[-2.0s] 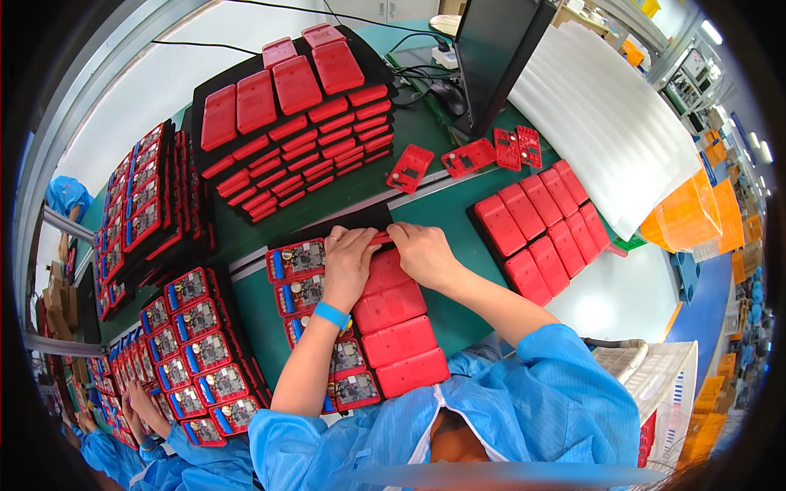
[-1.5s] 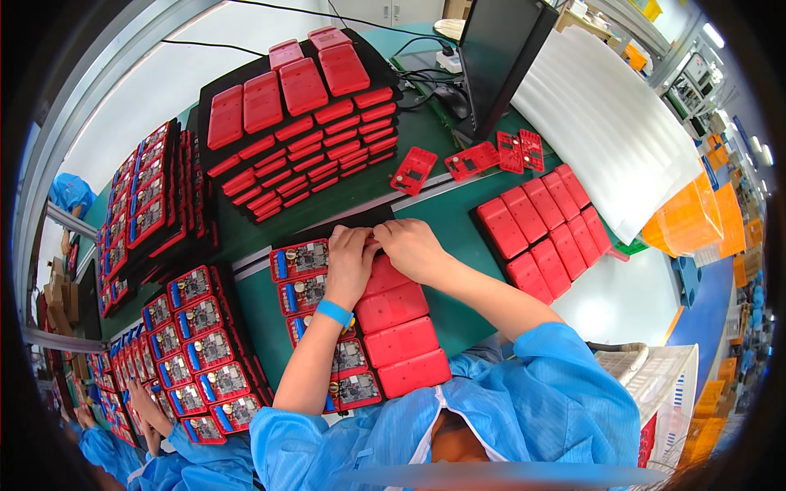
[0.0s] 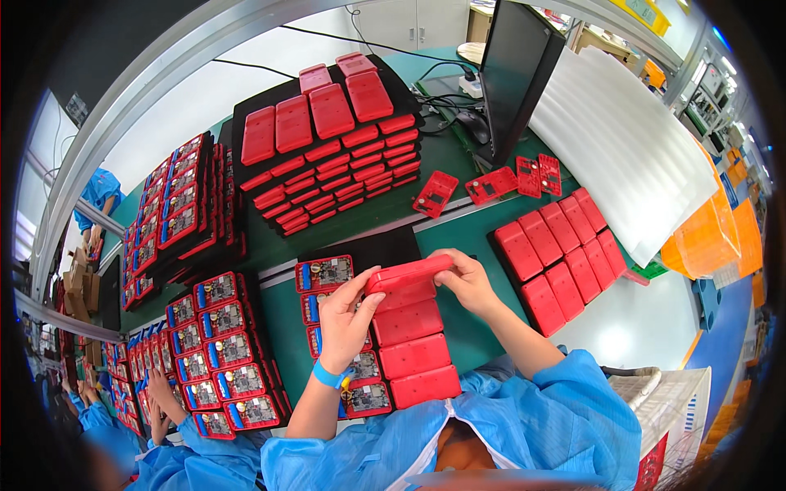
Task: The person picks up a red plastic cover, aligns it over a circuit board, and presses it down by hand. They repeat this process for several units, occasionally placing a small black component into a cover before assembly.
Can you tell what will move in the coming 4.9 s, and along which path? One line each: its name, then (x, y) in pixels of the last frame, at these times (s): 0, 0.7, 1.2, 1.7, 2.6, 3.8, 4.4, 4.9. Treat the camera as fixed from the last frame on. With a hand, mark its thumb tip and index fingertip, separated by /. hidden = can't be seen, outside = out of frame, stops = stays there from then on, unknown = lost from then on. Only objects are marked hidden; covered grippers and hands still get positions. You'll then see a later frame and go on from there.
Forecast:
closed red plastic case: (409, 274) (408, 285) (414, 280) (419, 279) (409, 299) (418, 288) (395, 266) (395, 246)
left hand: (381, 297)/(375, 267) (380, 305)/(379, 281) (395, 307)/(389, 278) (396, 308)/(392, 282) (382, 313)/(380, 288) (403, 320)/(401, 284) (360, 274)/(365, 259) (300, 282)/(304, 265)
right hand: (434, 274)/(427, 257) (435, 282)/(428, 266) (439, 278)/(430, 257) (443, 272)/(434, 249) (428, 306)/(420, 289) (432, 286)/(423, 264) (418, 291)/(407, 237) (412, 265)/(403, 225)

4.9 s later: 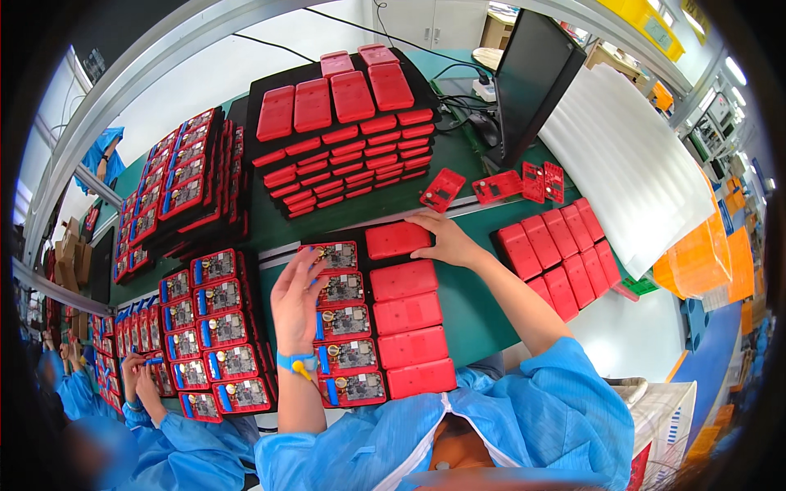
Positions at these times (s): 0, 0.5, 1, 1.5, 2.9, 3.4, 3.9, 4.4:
red plastic cover: (442, 189) (442, 189) (442, 189) (442, 190) (428, 220) (383, 215) (358, 217) (360, 218)
black tray of red units: (372, 317) (370, 320) (383, 306) (388, 302) stops
left hand: (303, 265)/(308, 249) (300, 333)/(295, 320) (320, 339)/(315, 322) (320, 337)/(320, 322) (309, 264)/(306, 255) (309, 263)/(306, 254) (308, 274)/(316, 256) (320, 273)/(324, 260)
right hand: (414, 258)/(408, 218) (454, 283)/(447, 270) (452, 278)/(447, 258) (435, 191)/(461, 175) (459, 205)/(428, 217) (406, 209)/(389, 205) (375, 224)/(371, 205) (378, 226)/(373, 214)

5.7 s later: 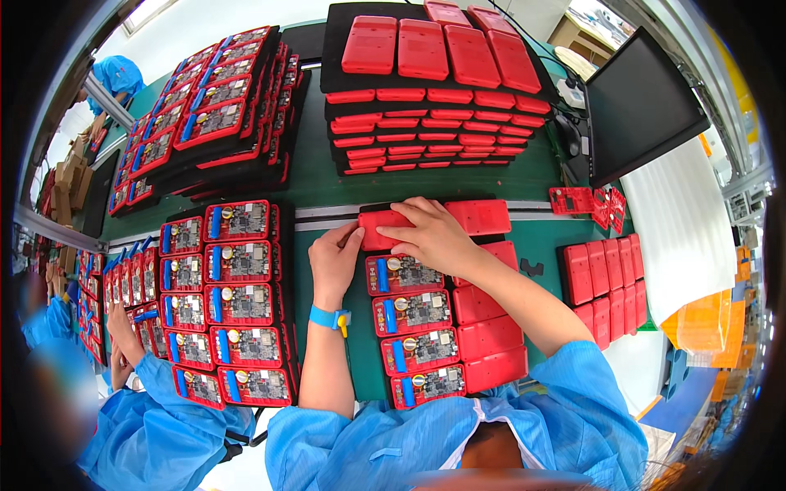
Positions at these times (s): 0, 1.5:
right hand: (396, 251)/(381, 229) (418, 225)/(412, 205)

